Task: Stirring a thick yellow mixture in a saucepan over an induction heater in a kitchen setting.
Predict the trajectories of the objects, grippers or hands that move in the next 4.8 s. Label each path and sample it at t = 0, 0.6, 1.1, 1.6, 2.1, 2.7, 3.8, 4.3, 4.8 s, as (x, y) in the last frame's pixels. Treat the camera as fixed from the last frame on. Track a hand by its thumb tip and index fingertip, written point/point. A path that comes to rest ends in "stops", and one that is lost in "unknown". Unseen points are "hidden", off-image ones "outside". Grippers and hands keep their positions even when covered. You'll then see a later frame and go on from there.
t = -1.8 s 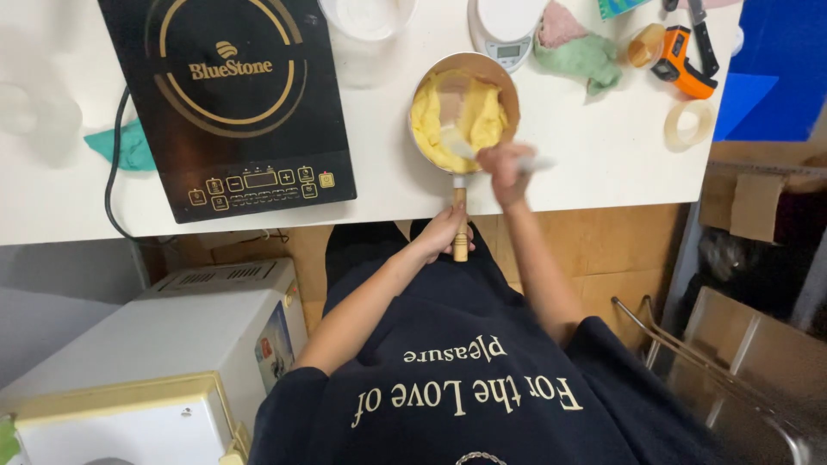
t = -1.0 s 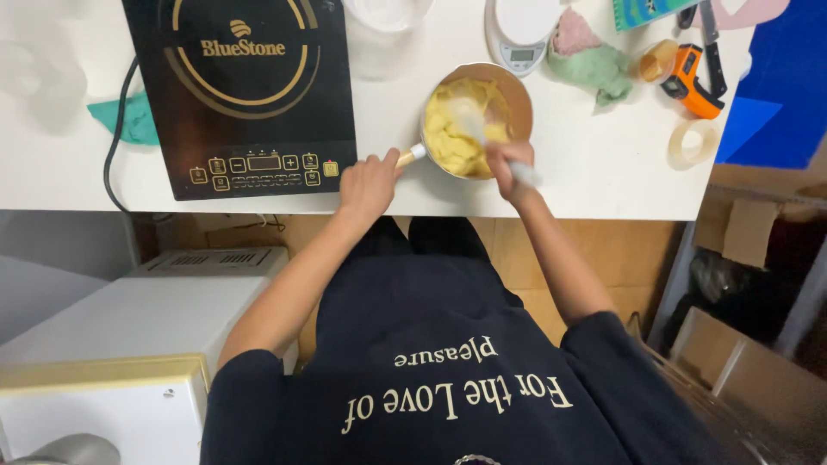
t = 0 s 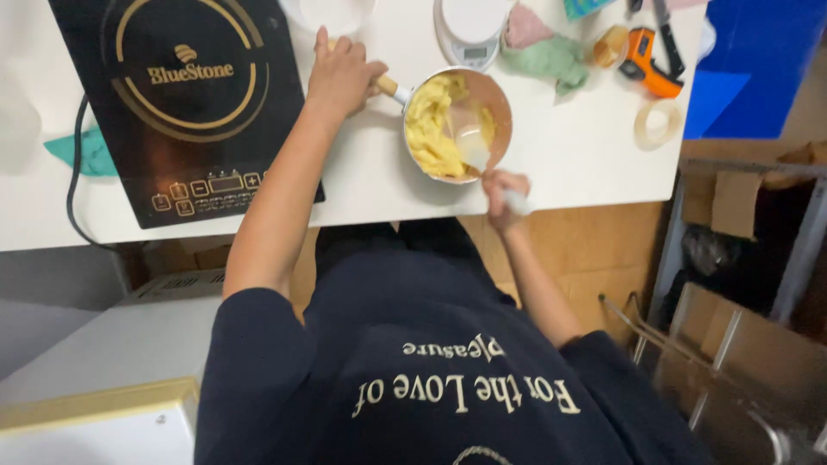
white silicone spatula: (495, 181) (520, 169) (511, 138) (502, 142) (510, 147) (501, 167) (502, 139) (502, 138) (470, 147)
left hand: (373, 94)/(380, 73) (382, 94)/(378, 76) (383, 129)/(371, 117) (385, 126)/(374, 116) (383, 125)/(372, 113) (385, 104)/(378, 87) (381, 96)/(380, 77) stops
right hand: (494, 176)/(499, 189) (532, 157)/(530, 181) (520, 130)/(517, 150) (510, 139)/(510, 158) (517, 144)/(517, 163) (494, 173)/(501, 183) (496, 143)/(509, 156) (491, 138)/(499, 151) (472, 159)/(476, 167)

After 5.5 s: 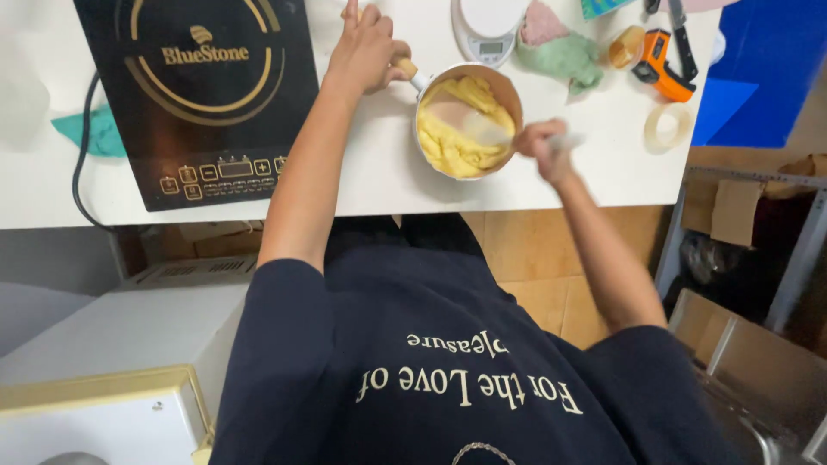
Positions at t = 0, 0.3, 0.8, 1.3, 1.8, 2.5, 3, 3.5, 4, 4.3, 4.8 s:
white silicone spatula: (521, 138) (581, 118) (525, 166) (519, 177) (525, 167) (498, 141) (484, 155) (503, 159) (534, 153) (487, 142) (487, 147)
left hand: (402, 81)/(405, 62) (400, 120)/(381, 106) (475, 207)/(474, 219) (509, 206)/(508, 214) (511, 205)/(514, 207) (512, 200)/(515, 203) (520, 215)/(521, 211) (514, 200)/(515, 205) (513, 200)/(512, 208) (515, 198)/(516, 203) (528, 192)/(534, 197)
right hand: (532, 141)/(534, 155) (593, 105)/(588, 129) (533, 162)/(522, 173) (517, 168)/(509, 184) (525, 155)/(522, 173) (497, 140)/(504, 158) (484, 158)/(485, 166) (508, 155)/(508, 165) (531, 148)/(539, 164) (487, 143)/(491, 159) (493, 148)/(485, 151)

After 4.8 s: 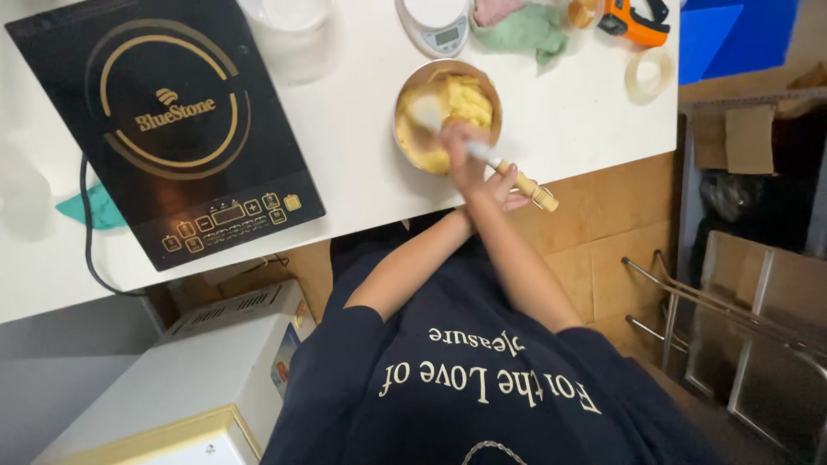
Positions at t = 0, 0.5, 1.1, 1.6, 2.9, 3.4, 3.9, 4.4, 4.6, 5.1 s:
saucepan with wooden handle: (448, 118) (445, 118) (440, 127) (446, 122) (473, 114) (436, 137) (440, 130) stops
white silicone spatula: (455, 134) (447, 142) (453, 154) (491, 148) (512, 165) (465, 176) (483, 169) (481, 155) (461, 138) (457, 132)
left hand: (515, 168)/(523, 172) (512, 171)/(522, 170) (515, 166)/(522, 165) (511, 187)/(510, 182) (400, 152)/(386, 149) (374, 65)/(373, 65) (375, 61)/(376, 63) (378, 68)/(382, 66) stops
right hand: (460, 134)/(455, 138) (456, 158)/(461, 166) (447, 146)/(446, 158) (495, 132)/(500, 154) (516, 161)/(516, 177) (468, 181)/(473, 186) (476, 176)/(492, 182) (479, 159)/(488, 169) (454, 144)/(459, 158) (453, 144)/(462, 155)

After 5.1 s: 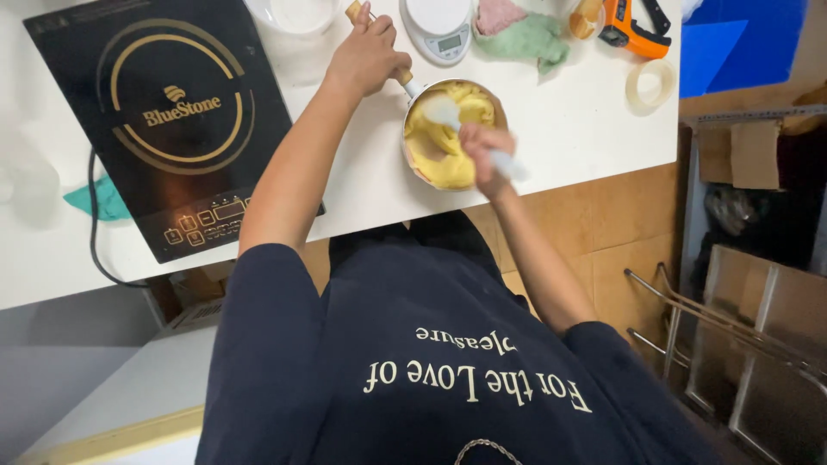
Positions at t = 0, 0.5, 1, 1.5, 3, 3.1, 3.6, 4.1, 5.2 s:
saucepan with wooden handle: (455, 134) (456, 132) (462, 127) (469, 111) (468, 106) (468, 109) (468, 114) (465, 116) (462, 112)
white silicone spatula: (474, 139) (459, 150) (485, 133) (502, 124) (520, 122) (521, 137) (511, 169) (515, 157) (528, 73)
left hand: (396, 75)/(401, 72) (392, 71)/(401, 71) (396, 79)/(401, 76) (389, 91)/(390, 86) (413, 168)/(399, 172) (421, 184)/(412, 192) (429, 194)/(415, 199) (423, 195)/(406, 197) (416, 189)/(397, 192)
right hand: (470, 152)/(479, 162) (454, 156)/(462, 168) (487, 128)/(491, 148) (507, 124)/(504, 138) (517, 135)/(523, 134) (532, 162)/(524, 140) (609, 176)/(514, 163) (539, 195)/(541, 174) (554, 84)/(545, 57)

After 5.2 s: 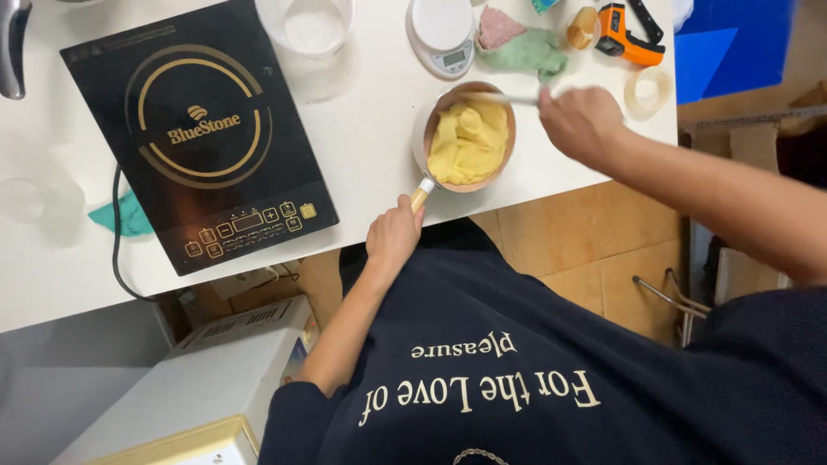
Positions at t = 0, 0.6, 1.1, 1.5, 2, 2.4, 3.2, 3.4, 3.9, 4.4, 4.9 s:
saucepan with wooden handle: (467, 137) (459, 137) (457, 134) (457, 125) (453, 118) (452, 116) (446, 110) (446, 106) (446, 110) (441, 114) (440, 115)
white silicone spatula: (530, 101) (500, 158) (503, 143) (506, 152) (487, 135) (489, 144) (463, 152) (483, 148) (483, 148) (469, 155) (467, 153)
left hand: (424, 210)/(405, 213) (413, 210)/(396, 211) (408, 202)/(394, 202) (408, 192)/(394, 190) (411, 193)/(397, 194) (413, 191)/(398, 194) (462, 194)/(465, 206) (465, 193)/(465, 205) (464, 196)/(465, 208) (467, 195)/(468, 206) (460, 197)/(460, 209)
right hand: (555, 111)/(545, 86) (505, 171)/(501, 174) (537, 161)/(516, 140) (530, 162)/(501, 153) (514, 149)/(488, 139) (510, 158)/(490, 150) (485, 169)/(470, 151) (498, 155)/(477, 153) (504, 149)/(487, 154) (486, 163)/(470, 163) (485, 160)/(466, 158)

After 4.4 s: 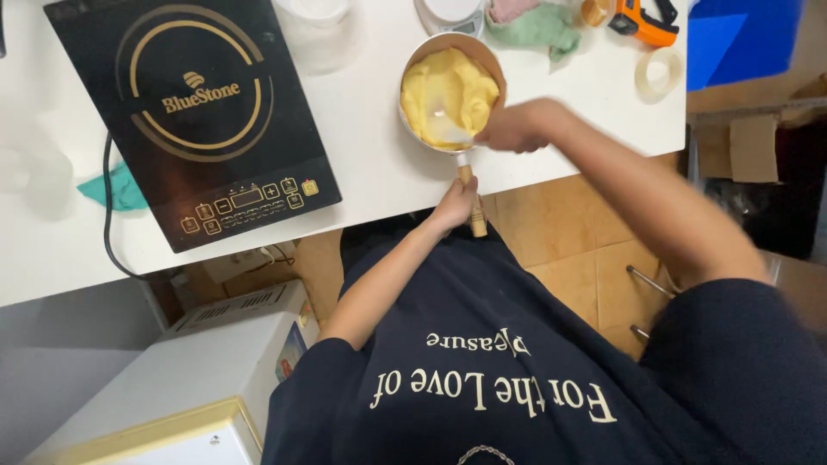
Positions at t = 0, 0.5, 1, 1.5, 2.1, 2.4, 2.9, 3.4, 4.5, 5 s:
saucepan with wooden handle: (452, 92) (451, 93) (439, 114) (441, 113) (433, 105) (441, 96) (433, 92) (430, 91) (434, 81) (434, 85)
white silicone spatula: (482, 136) (480, 133) (510, 82) (490, 142) (500, 103) (491, 112) (485, 99) (469, 90) (487, 93) (482, 99)
left hand: (475, 177)/(476, 190) (468, 180)/(467, 192) (403, 193)/(389, 196) (397, 189)/(381, 189) (414, 192)/(403, 195) (443, 184)/(437, 197) (392, 170)/(388, 177) (389, 167)/(386, 171) (454, 171)/(459, 179) (470, 167)/(474, 178)
right hand: (499, 143)/(482, 144) (499, 141)/(478, 139) (523, 86)/(525, 85) (503, 154)/(485, 146) (526, 124)/(505, 103) (502, 138)/(496, 117) (511, 104)/(489, 100) (506, 81)/(476, 89) (528, 106)/(500, 88) (518, 105)/(496, 108)

